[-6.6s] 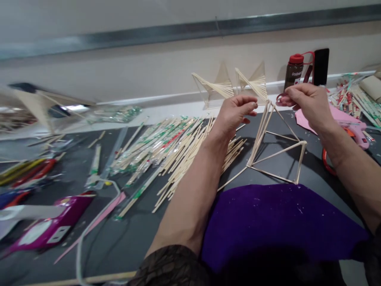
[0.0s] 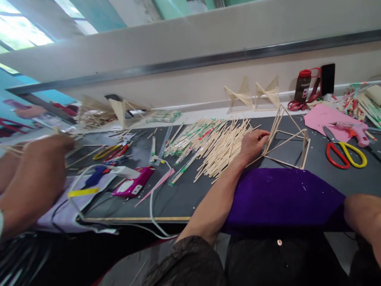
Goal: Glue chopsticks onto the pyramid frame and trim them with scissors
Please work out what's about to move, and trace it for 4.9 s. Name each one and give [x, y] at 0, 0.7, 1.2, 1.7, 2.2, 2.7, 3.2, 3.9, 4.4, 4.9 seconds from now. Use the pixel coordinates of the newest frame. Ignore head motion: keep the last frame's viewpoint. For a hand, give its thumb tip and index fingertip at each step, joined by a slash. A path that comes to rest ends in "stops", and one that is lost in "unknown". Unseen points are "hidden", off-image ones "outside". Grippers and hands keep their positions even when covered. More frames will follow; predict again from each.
left hand: [265, 137]/[270, 136] [266, 137]/[270, 137] [268, 135]/[269, 131] [274, 140]/[275, 136] [274, 142]/[274, 139] [274, 145]/[275, 139] [274, 143]/[275, 138] [276, 142]/[276, 138] [277, 142]/[275, 139] [282, 151]/[280, 146]

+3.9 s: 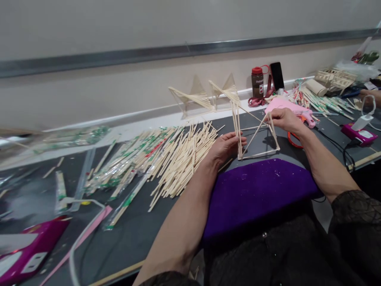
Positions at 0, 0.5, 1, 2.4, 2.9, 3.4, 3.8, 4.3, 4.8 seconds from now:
left hand: [243, 138]/[242, 135] [243, 138]/[242, 136] [251, 146]/[248, 141] [225, 129]/[224, 131] [217, 124]/[217, 128] [245, 149]/[250, 148] [233, 142]/[238, 141] [214, 151]/[208, 145] [195, 149]/[192, 150]
right hand: [267, 124]/[264, 124] [269, 124]/[266, 124] [269, 126]/[265, 124] [289, 91]/[282, 91] [221, 207]/[226, 203] [224, 206]/[226, 202] [224, 208]/[229, 201] stops

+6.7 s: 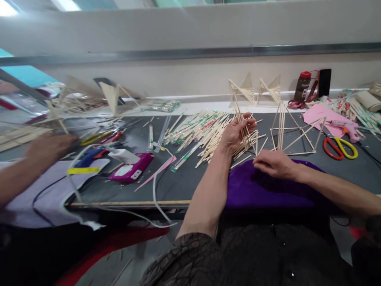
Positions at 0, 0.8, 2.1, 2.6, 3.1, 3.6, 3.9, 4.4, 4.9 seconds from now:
wooden chopstick: [242, 125] [257, 96] [292, 121] [293, 126] [253, 106] [252, 108] [250, 110] [246, 103] [266, 113]
wooden chopstick: [247, 131] [253, 135] hidden hidden [258, 146] stops
left hand: [248, 118]/[250, 114] [257, 125]/[259, 122] [282, 149]/[280, 151] [284, 153]/[281, 155] [270, 128]/[271, 127] [268, 126]/[266, 121] [268, 126]/[266, 122] [269, 126]/[264, 131] [273, 132]/[272, 131]
right hand: [255, 164]/[253, 165] [263, 58]/[264, 65] [306, 93]/[297, 97] [308, 99]/[301, 104] [287, 124]/[284, 126] [272, 134]/[276, 143] [268, 135]/[269, 142] [269, 137]/[268, 143] [275, 126]/[272, 124]

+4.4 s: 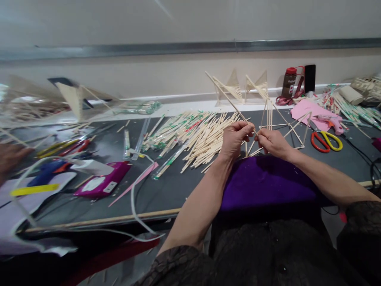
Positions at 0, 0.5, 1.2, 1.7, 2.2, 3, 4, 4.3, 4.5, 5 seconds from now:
wooden chopstick: [230, 102] [252, 112] [260, 104] [280, 89] [277, 99] [277, 104] [271, 121] stops
left hand: [256, 126]/[251, 130] [261, 131]/[260, 131] [268, 137]/[266, 139] [269, 125]/[266, 122] [270, 130]/[267, 125] [273, 133]/[273, 131] [275, 131]/[272, 129] [276, 131]/[272, 129] [275, 131]/[271, 129] [276, 129]/[273, 126]
right hand: [258, 137]/[257, 143] [263, 125]/[260, 124] [261, 122]/[263, 122] [277, 102]/[278, 100] [273, 108]/[275, 108] [280, 110]/[277, 97] [280, 128]/[277, 124] [278, 128]/[277, 126] [277, 129]/[274, 127] [276, 129]/[274, 129]

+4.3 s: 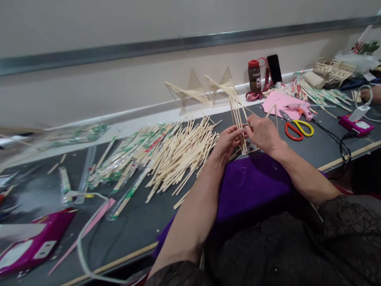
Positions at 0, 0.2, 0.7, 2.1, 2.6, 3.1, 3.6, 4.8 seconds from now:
chopstick pyramid frame: [254, 127] [254, 126] [255, 127] [255, 126] [251, 129] [248, 129] stops

